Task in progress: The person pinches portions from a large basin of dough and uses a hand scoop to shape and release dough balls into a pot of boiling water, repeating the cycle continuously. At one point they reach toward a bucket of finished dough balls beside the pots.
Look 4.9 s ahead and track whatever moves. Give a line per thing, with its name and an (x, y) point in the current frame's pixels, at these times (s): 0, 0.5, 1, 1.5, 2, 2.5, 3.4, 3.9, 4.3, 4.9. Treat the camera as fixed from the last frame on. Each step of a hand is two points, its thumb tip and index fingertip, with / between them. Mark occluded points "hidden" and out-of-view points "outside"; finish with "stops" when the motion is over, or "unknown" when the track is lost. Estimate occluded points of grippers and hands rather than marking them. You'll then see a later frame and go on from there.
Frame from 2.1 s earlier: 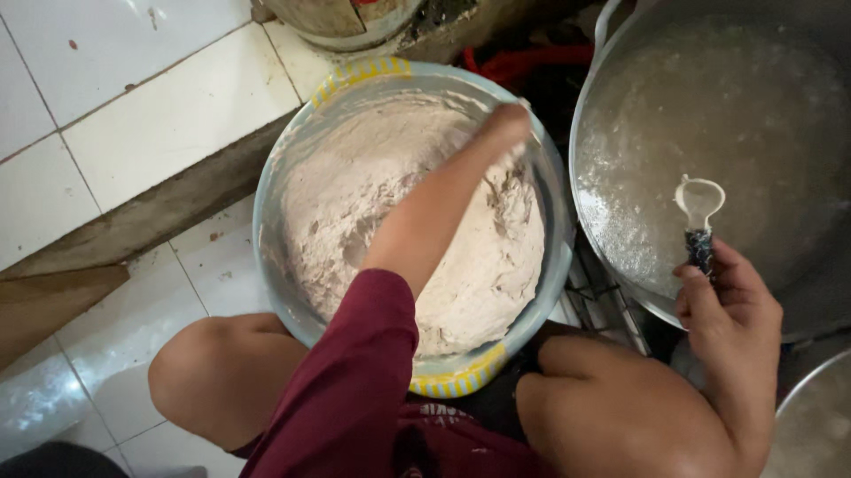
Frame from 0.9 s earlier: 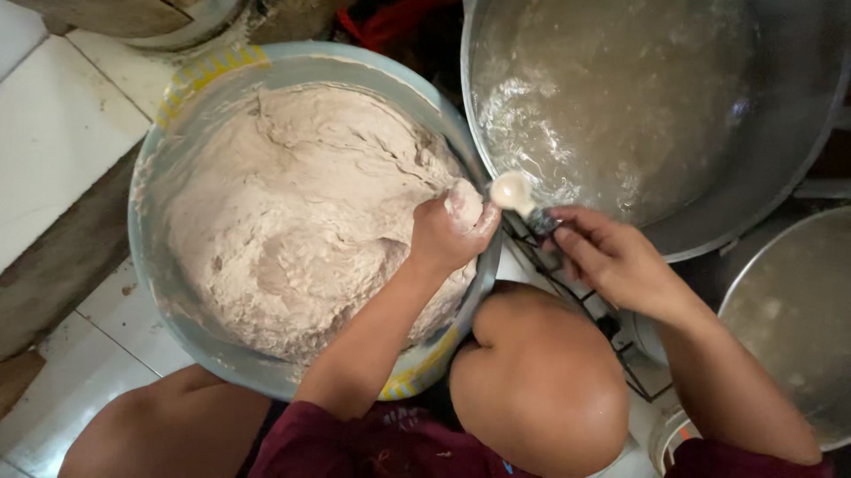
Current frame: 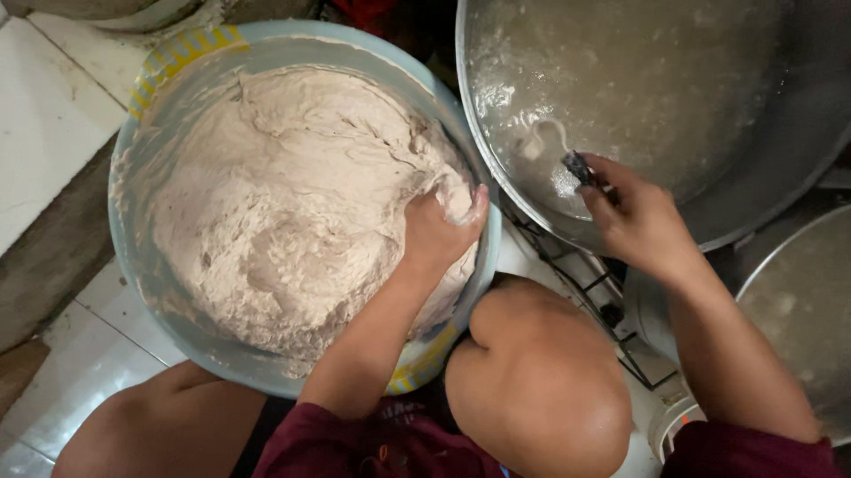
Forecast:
small white scoop with dark handle: (565, 154) (496, 216) (549, 168) (491, 209) (541, 118) (505, 198) (508, 207) (557, 177) (514, 212) (584, 136)
left hand: (485, 189)/(469, 194) (487, 203)/(474, 195) (482, 199)/(470, 199) (465, 202)/(445, 194) (473, 205)/(446, 199) (486, 189)/(468, 184) (495, 202)/(484, 194) (499, 206)/(480, 206) (496, 208)/(478, 201) (316, 82)/(266, 97)
right hand: (578, 201)/(572, 173) (545, 239)/(522, 209) (569, 219)/(561, 188) (537, 232)/(516, 208) (553, 158)/(562, 128) (546, 226)/(539, 195) (557, 233)/(543, 199) (576, 221)/(572, 181) (556, 241)/(543, 204) (587, 179)/(587, 136)

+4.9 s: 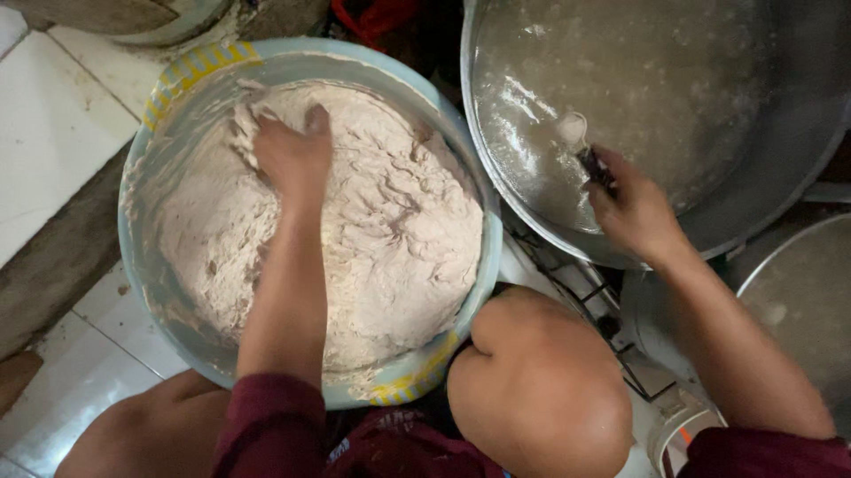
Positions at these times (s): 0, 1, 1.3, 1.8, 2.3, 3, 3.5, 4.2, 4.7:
small white scoop with dark handle: (582, 149) (501, 229) (547, 180) (509, 213) (548, 156) (500, 215) (550, 151) (522, 138) (547, 88)
left hand: (324, 96)/(275, 109) (495, 218)/(485, 209) (488, 202)/(463, 197) (492, 208)/(477, 199) (496, 208)/(467, 197) (487, 208)/(467, 203) (489, 207)/(475, 206) (481, 238)/(429, 233) (483, 194)/(462, 202)
right hand: (586, 190)/(586, 149) (549, 258)/(529, 223) (563, 227)/(559, 183) (547, 240)/(535, 201) (565, 204)/(563, 161) (540, 236)/(520, 207) (566, 203)/(561, 172) (534, 183)/(526, 148) (552, 147)/(559, 116)

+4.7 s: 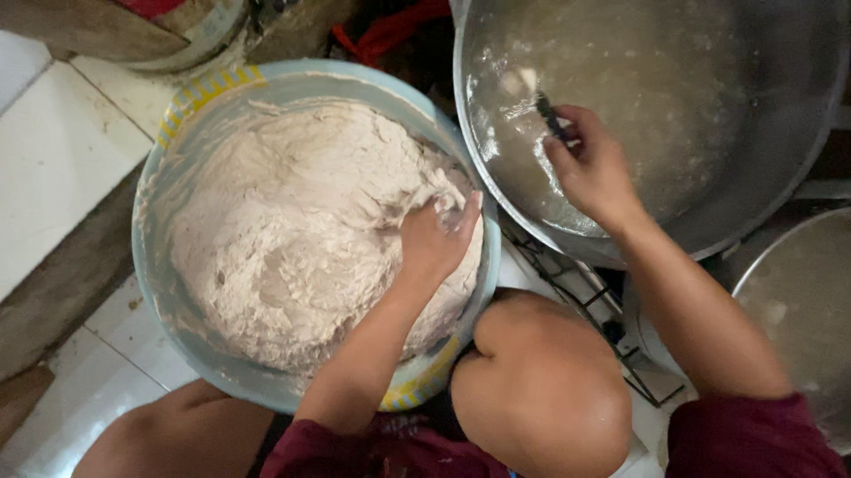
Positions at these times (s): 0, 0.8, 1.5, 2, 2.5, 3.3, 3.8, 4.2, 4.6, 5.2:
small white scoop with dark handle: (539, 98) (537, 202) (501, 231) (574, 187) (499, 230) (574, 161) (497, 231) (559, 201) (510, 222) (573, 195)
left hand: (480, 199)/(461, 208) (490, 211)/(465, 211) (494, 220)/(483, 213) (490, 216)/(476, 212) (493, 216)/(474, 208) (485, 196)/(471, 206) (488, 216)/(477, 209) (491, 211)/(474, 214) (496, 215)/(480, 213) (494, 216)/(479, 219)
right hand: (545, 153)/(551, 124) (562, 239)/(555, 210) (547, 258)/(528, 227) (580, 232)/(581, 198) (541, 252)/(522, 227) (583, 202)/(576, 182) (545, 260)/(529, 234) (571, 232)/(570, 195) (550, 247)/(539, 210) (579, 238)/(578, 204)

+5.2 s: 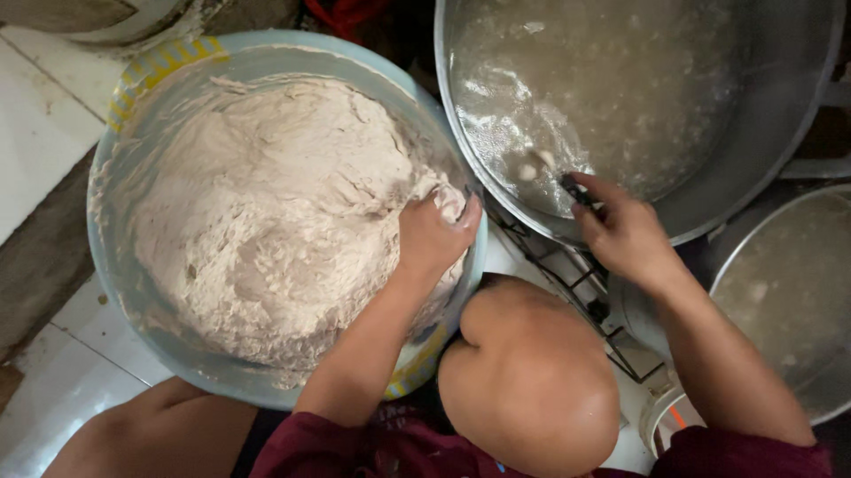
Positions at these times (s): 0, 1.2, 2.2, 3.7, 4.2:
small white scoop with dark handle: (560, 175) (525, 191) (597, 136) (513, 201) (545, 188)
left hand: (479, 199)/(464, 202) (479, 199)/(459, 197) (461, 171)/(446, 197) (483, 201)/(465, 197) (487, 206)/(462, 203)
right hand: (566, 220)/(565, 185) (557, 227)/(543, 198) (593, 182)/(605, 143) (548, 233)/(540, 196) (560, 230)/(553, 188)

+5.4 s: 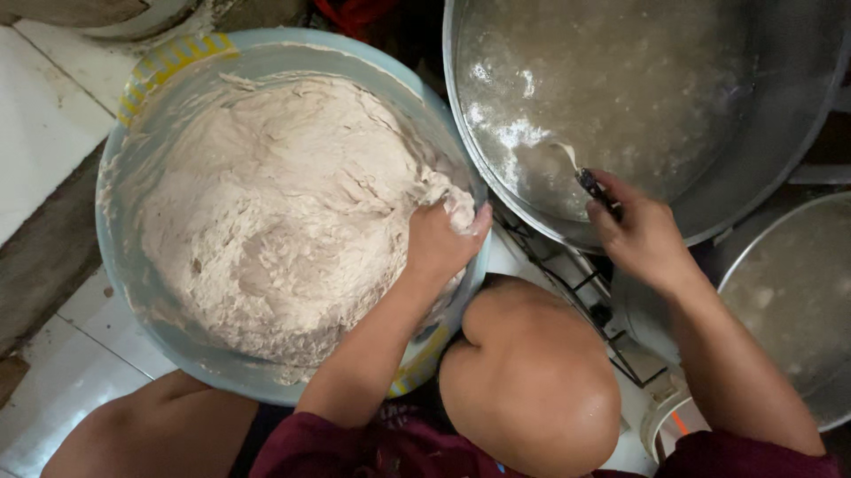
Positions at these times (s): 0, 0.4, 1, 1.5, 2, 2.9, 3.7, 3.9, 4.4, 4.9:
small white scoop with dark handle: (578, 171) (494, 222) (579, 146) (382, 229) (510, 196) (592, 125) (612, 153) (581, 152) (503, 212) (570, 157)
pale sticky dough: (300, 219) (301, 218) (303, 214) (291, 210) (291, 215) (323, 222) (305, 216) stops
left hand: (491, 207)/(472, 208) (489, 211)/(480, 207) (400, 70)/(347, 65) (475, 203)/(454, 180) (477, 202)/(459, 211) (203, 136)/(185, 152) (446, 132)/(434, 155) (475, 182)/(457, 196) (484, 217)/(467, 204) (445, 208)/(405, 179)
right hand: (581, 219)/(582, 184) (538, 242)/(519, 215) (590, 194)/(588, 147) (548, 269)/(532, 203) (543, 242)/(539, 198) (602, 163)/(605, 127) (630, 182)/(631, 151) (600, 200)/(597, 170) (537, 249)/(524, 210) (577, 194)/(574, 154)

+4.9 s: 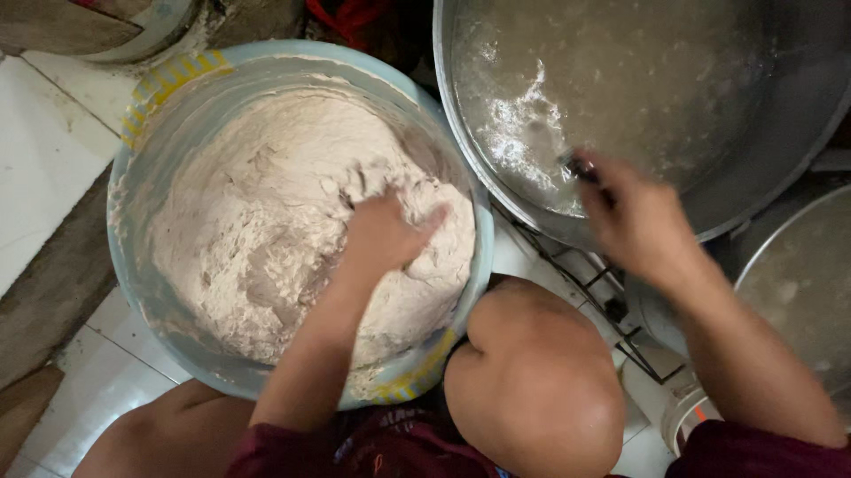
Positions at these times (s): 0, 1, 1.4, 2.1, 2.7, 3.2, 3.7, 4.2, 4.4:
small white scoop with dark handle: (569, 159) (495, 227) (573, 172) (528, 198) (508, 224) (562, 153) (616, 108) (518, 212) (500, 222)
left hand: (446, 214)/(406, 186) (486, 217)/(475, 208) (484, 206)/(468, 203) (486, 215)/(462, 207) (491, 219)/(475, 207) (458, 281)/(419, 257) (473, 196)/(428, 175) (490, 209)/(467, 201) (489, 212)/(479, 203)
right hand: (577, 197)/(574, 156) (548, 254)/(529, 226) (587, 216)/(584, 177) (565, 238)/(550, 199) (554, 252)/(538, 216) (572, 197)/(559, 170) (601, 157)/(623, 111) (561, 245)/(543, 212) (548, 253)/(530, 216)

